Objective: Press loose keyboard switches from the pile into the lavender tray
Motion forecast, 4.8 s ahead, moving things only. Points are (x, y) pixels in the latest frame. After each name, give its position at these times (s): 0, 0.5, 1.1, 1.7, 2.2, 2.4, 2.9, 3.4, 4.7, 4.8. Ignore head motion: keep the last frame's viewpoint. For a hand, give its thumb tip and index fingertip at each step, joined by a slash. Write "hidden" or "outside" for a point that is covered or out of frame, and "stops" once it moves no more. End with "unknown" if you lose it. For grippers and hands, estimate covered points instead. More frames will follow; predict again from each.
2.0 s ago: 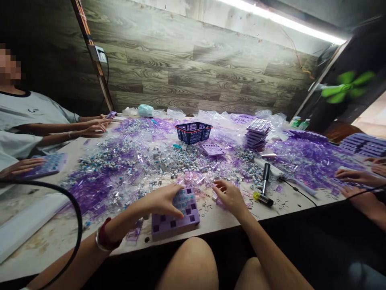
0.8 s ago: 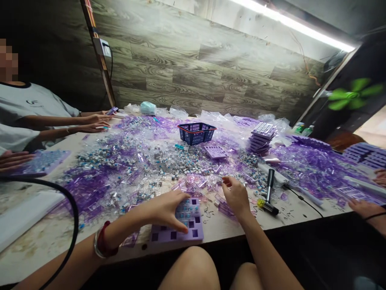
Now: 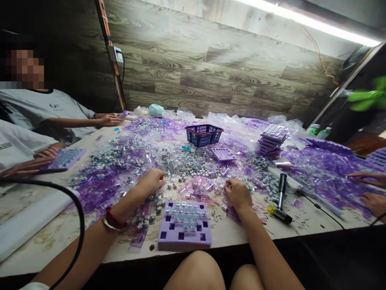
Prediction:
lavender switch tray: (185, 225) (185, 225) (185, 225) (185, 222) (185, 223) (185, 223) (185, 223) (186, 224) (184, 211) (184, 211)
clear keyboard switch with blue stem: hidden (228, 183) (211, 218) (202, 226) (201, 227) (201, 228) (201, 228) hidden hidden hidden
clear keyboard switch with blue stem: hidden (190, 190) (195, 199) (195, 200) (196, 201) (196, 201) (197, 203) (201, 220) hidden hidden
left hand: (161, 182)/(163, 183) (189, 193)/(190, 189) (194, 202)/(199, 197) (195, 204)/(198, 198) (196, 205)/(198, 199) (196, 205)/(198, 199) (196, 210)/(199, 202) (198, 219)/(210, 206) (196, 212)/(204, 205) (197, 213)/(206, 206)
right hand: (229, 186)/(226, 184) (229, 186)/(227, 184) (212, 219)/(206, 218) (205, 226)/(200, 227) (204, 225)/(201, 229) (203, 224)/(201, 230) (203, 225)/(200, 226) (208, 225)/(202, 220) (204, 228)/(200, 221) (203, 228)/(201, 223)

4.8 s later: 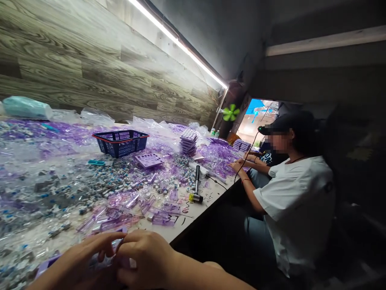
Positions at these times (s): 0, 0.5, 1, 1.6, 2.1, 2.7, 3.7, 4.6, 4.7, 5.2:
lavender switch tray: (84, 267) (83, 264) (84, 275) (84, 284) (86, 284) (86, 287) (86, 287) (86, 271) (85, 272) (82, 267)
right hand: (118, 271)/(115, 265) (115, 270)/(107, 268) (121, 271)/(110, 278) (119, 265)/(117, 283) (125, 272)/(119, 277) (123, 274)/(118, 282) (119, 272)/outside (108, 254)/(121, 253) (108, 255)/(122, 255) (98, 262)/(94, 257)

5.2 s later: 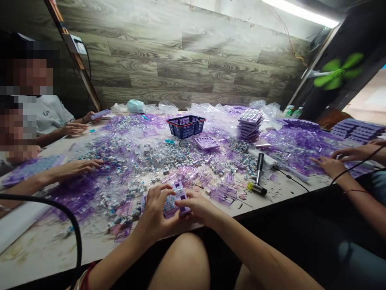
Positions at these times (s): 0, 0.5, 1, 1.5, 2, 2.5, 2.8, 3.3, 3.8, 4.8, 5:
lavender switch tray: (167, 202) (170, 210) (170, 213) (170, 213) (170, 213) (173, 213) (170, 213) stops
clear keyboard switch with blue stem: hidden hidden hidden (196, 183) (164, 230) (159, 233) (156, 234) (156, 230) (156, 232) (158, 237) (159, 238)
left hand: (176, 206)/(177, 196) (177, 206)/(180, 202) (167, 184)/(169, 182) (154, 174)/(157, 173) (154, 178)/(158, 175) (140, 227)/(144, 220) (141, 236)/(146, 226) (145, 233)/(149, 222) (144, 233)/(149, 223) (145, 233)/(154, 236) (145, 233)/(156, 228)
right hand: (175, 203)/(172, 199) (202, 182)/(206, 187) (220, 173)/(220, 174) (199, 185)/(197, 184) (167, 231)/(156, 231) (153, 233)/(144, 239) (155, 232)/(147, 232) (150, 236)/(150, 230) (151, 234)/(149, 235) (152, 235)/(153, 242) (155, 233)/(152, 236)

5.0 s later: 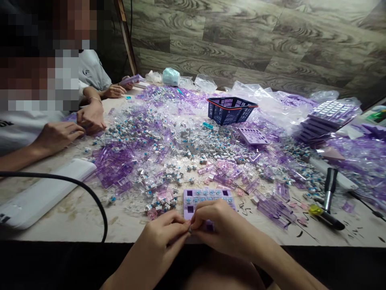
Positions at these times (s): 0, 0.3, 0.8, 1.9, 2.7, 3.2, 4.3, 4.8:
lavender switch tray: (210, 210) (211, 212) (211, 212) (220, 215) stops
left hand: (186, 230)/(200, 230) (186, 236)/(198, 230) (188, 249)/(200, 238) (202, 242)/(210, 230) (209, 207)/(219, 210) (193, 148)/(196, 149) (238, 220)/(252, 230) (223, 174)/(221, 172)
right hand: (195, 232)/(194, 237) (198, 236)/(195, 240) (199, 234)/(195, 247) (274, 177)/(269, 169) (277, 183)/(278, 170) (281, 198)/(277, 181) (287, 196)/(284, 183) (323, 210)/(312, 194)

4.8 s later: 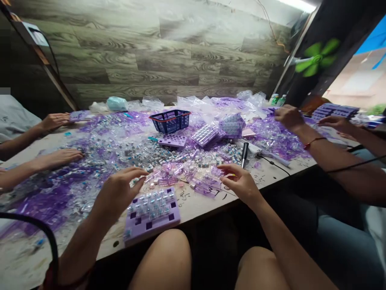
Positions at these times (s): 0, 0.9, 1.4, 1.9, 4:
left hand: (147, 178)/(150, 177) (158, 172)/(160, 175) (169, 207)/(178, 206) (171, 207)/(174, 209) unknown
right hand: (221, 177)/(216, 168) (204, 176)/(200, 170) (205, 178)/(200, 172) (203, 178)/(199, 171) (197, 188)/(188, 180)

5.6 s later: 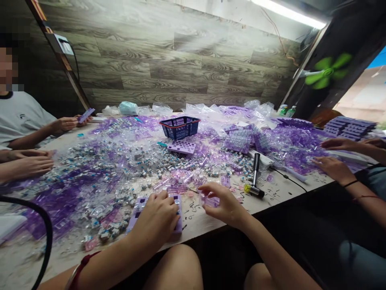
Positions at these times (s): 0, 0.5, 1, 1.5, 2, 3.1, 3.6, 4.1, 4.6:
lavender switch tray: (155, 217) (150, 214) (148, 213) (150, 213) (150, 210) (139, 211) (140, 213) (138, 204) (141, 205)
left hand: (177, 213)/(177, 216) (171, 210)/(176, 207) (172, 211)/(176, 212) (173, 211)/(178, 210) (176, 210)/(176, 215) (172, 211)/(170, 214) (175, 232)/(181, 200) (180, 227)/(182, 192) (177, 220)/(180, 195)
right hand: (207, 204)/(197, 191) (184, 218)/(177, 207) (180, 219)/(174, 216) (179, 219)/(176, 223) (180, 219)/(178, 227) (177, 217)/(175, 222) (177, 204)/(181, 205) (169, 208)/(168, 203) (181, 207)/(182, 206)

